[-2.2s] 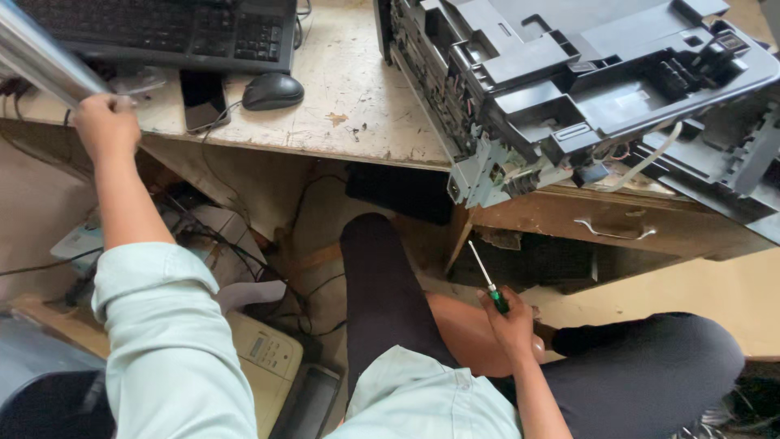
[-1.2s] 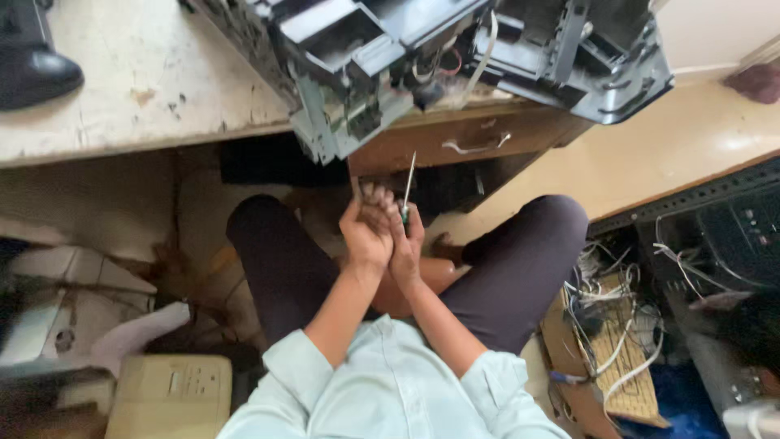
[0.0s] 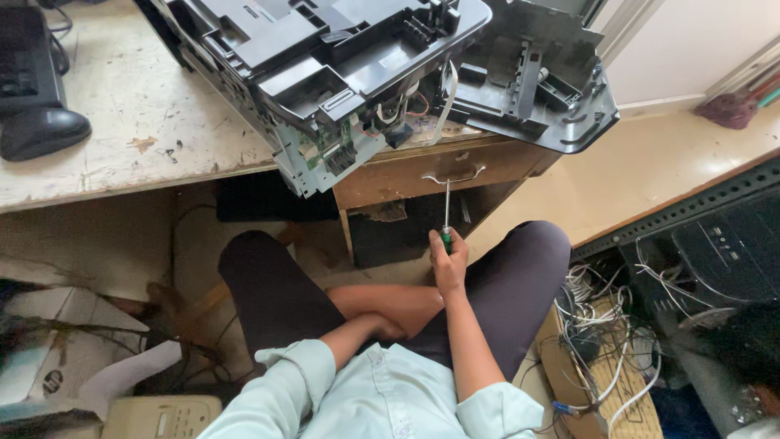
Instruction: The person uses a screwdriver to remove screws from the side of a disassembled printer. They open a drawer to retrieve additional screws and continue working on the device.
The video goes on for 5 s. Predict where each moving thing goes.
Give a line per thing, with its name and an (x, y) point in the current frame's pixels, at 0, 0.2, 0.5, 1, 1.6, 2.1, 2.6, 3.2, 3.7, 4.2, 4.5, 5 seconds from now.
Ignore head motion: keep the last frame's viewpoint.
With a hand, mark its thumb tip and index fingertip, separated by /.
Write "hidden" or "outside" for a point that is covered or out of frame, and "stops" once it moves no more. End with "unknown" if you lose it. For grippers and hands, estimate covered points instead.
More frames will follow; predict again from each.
green-handled screwdriver: (446, 224) (446, 224) (439, 228) (431, 234) (382, 268) (377, 270) (377, 261) (374, 250) (367, 245) (370, 240) stops
small metal screw: hidden hidden hidden hidden (321, 240) (305, 243) (316, 225) (321, 201) (316, 192) stops
left hand: (399, 350)/(394, 351) (391, 347)/(388, 343) (387, 335)/(387, 326) (397, 287)/(392, 282) (307, 244)/(315, 235) (306, 255)/(320, 246) (324, 225)/(327, 233) (321, 213)/(338, 207) (315, 206)/(334, 197) (323, 210)/(338, 197) (325, 209)/(339, 196) (332, 213)/(351, 198)
right hand: (431, 233)/(437, 246) (431, 232)/(437, 246) (425, 235)/(431, 248) (419, 243)/(424, 254) (387, 286)/(385, 258) (385, 288)/(381, 259) (380, 280)/(380, 251) (378, 271)/(379, 245) (372, 267)/(372, 239) (383, 259)/(392, 246) (374, 263)/(392, 246) (376, 260)/(396, 246)

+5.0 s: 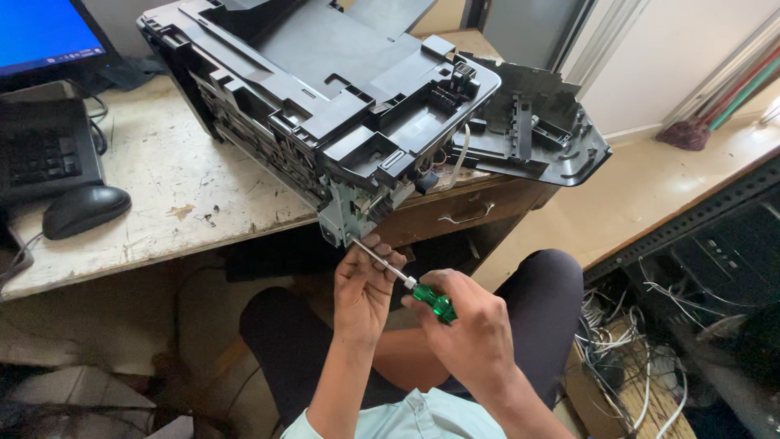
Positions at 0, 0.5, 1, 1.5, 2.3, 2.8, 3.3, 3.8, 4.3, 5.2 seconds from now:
small metal screw: (351, 237) (349, 238) (349, 238) (349, 241) (350, 239) (352, 240) (354, 237) (352, 240) (350, 233) (358, 256)
left hand: (359, 256)/(375, 241) (361, 258)/(372, 255) (361, 256)/(372, 254) (365, 260)/(372, 258) (371, 252)/(377, 256) (374, 259)/(380, 260) (373, 262)/(382, 251) (371, 266)/(377, 260) (373, 256)/(379, 252) (360, 251)/(324, 224)
right hand: (410, 297)/(427, 282) (405, 297)/(422, 285) (415, 291)/(425, 298) (408, 299)/(415, 283) (411, 305)/(428, 293) (412, 318)/(432, 297) (419, 319)/(433, 292) (417, 323)/(429, 308) (412, 304)/(424, 287) (413, 313)/(426, 300)

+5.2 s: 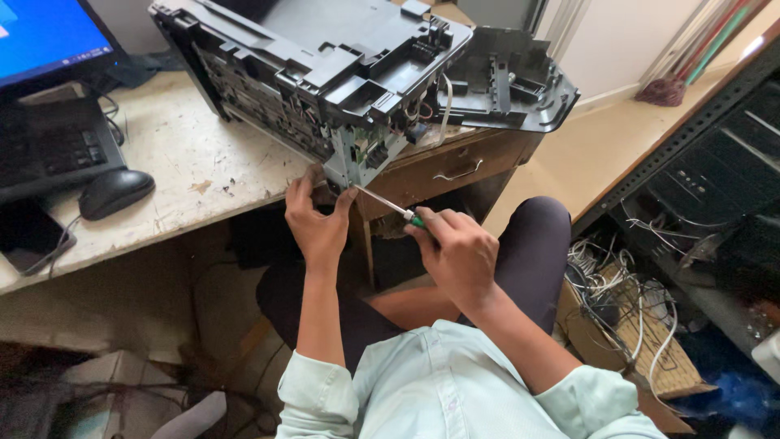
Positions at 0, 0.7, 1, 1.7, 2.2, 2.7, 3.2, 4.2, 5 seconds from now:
green-handled screwdriver: (406, 213) (407, 212) (404, 217) (398, 229) (400, 226) (399, 222) (402, 216) (426, 222) (471, 233)
disassembled black printer: (319, 71) (319, 71) (319, 71) (319, 71) (319, 71) (319, 71) (319, 71) (328, 69) (354, 66)
left hand: (356, 187)/(322, 167) (358, 187)/(321, 167) (359, 189)/(320, 167) (358, 194)/(323, 170) (357, 193)/(323, 170) (357, 188)/(325, 164) (354, 188)/(322, 164) (372, 192)/(321, 168) (322, 177)/(280, 167)
right hand: (406, 229)/(417, 219) (410, 225)/(422, 216) (409, 226)/(420, 219) (402, 234)/(407, 233) (404, 229)/(405, 236) (399, 230)/(404, 226) (403, 222)/(401, 213) (418, 237)/(423, 241) (456, 239)/(464, 255)

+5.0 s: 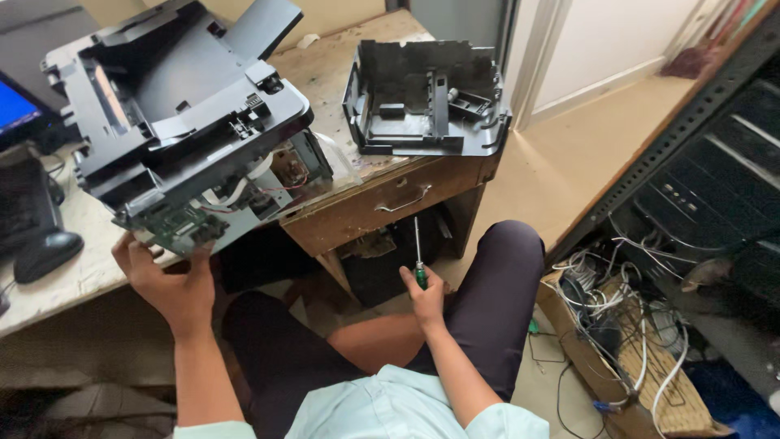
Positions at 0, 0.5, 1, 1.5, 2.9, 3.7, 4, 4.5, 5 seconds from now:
green-handled screwdriver: (419, 262) (420, 262) (393, 219) (430, 282) (580, 177) (393, 205) (379, 218) (406, 192) (384, 228)
disassembled black printer: (189, 128) (241, 157) stops
wooden drawer with metal handle: (395, 199) (395, 199) (402, 201) (434, 215) (432, 253) stops
printed paper form: hidden hidden hidden hidden (392, 174) (400, 170) (407, 169) (439, 157) (422, 158)
left hand: (213, 230)/(164, 223) (182, 260)/(152, 269) (304, 257)/(291, 256) (345, 257)/(336, 244) (393, 359)/(387, 346) (423, 329)/(398, 343) (429, 323)/(405, 339) (425, 322)/(404, 336) (425, 320)/(404, 325)
right hand: (403, 269)/(412, 286) (403, 259)/(419, 275) (391, 231)/(400, 230) (436, 277)/(446, 273) (539, 167)/(533, 186) (402, 211)/(381, 195) (395, 223)/(370, 207) (419, 206)/(405, 190) (398, 228)/(377, 219)

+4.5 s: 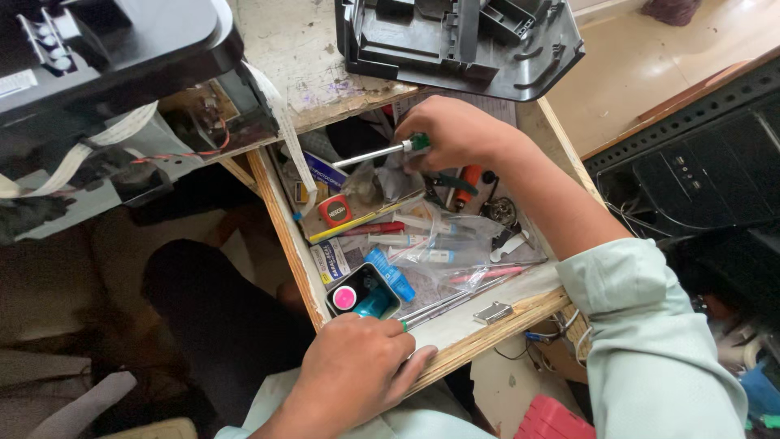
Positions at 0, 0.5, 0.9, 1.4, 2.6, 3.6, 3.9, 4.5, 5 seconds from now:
green-handled screwdriver: (401, 146) (366, 195) (380, 210) (387, 210) (402, 252) (407, 246) stops
left hand: (430, 355)/(398, 365) (432, 353)/(400, 353) (380, 239)/(357, 238) (386, 231)/(363, 230) (386, 264)/(365, 265) (391, 259)/(369, 264) stops
right hand: (417, 170)/(399, 144) (385, 195)/(357, 181) (404, 216)/(376, 205) (412, 208)/(383, 191) (342, 198)/(333, 151) (350, 198)/(316, 167) (346, 156)/(331, 140) (362, 158)/(333, 143) (385, 163)/(361, 152)

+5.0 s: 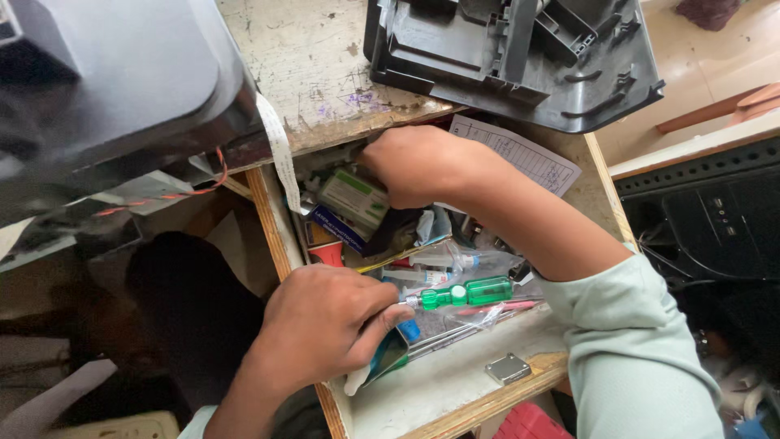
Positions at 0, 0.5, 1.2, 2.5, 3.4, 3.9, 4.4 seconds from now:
right hand: (400, 191)/(372, 173) (403, 186)/(404, 180) (387, 179)/(383, 177) (364, 222)/(332, 150) (357, 145)/(347, 129) (371, 140)/(361, 131) (393, 163)/(371, 144)

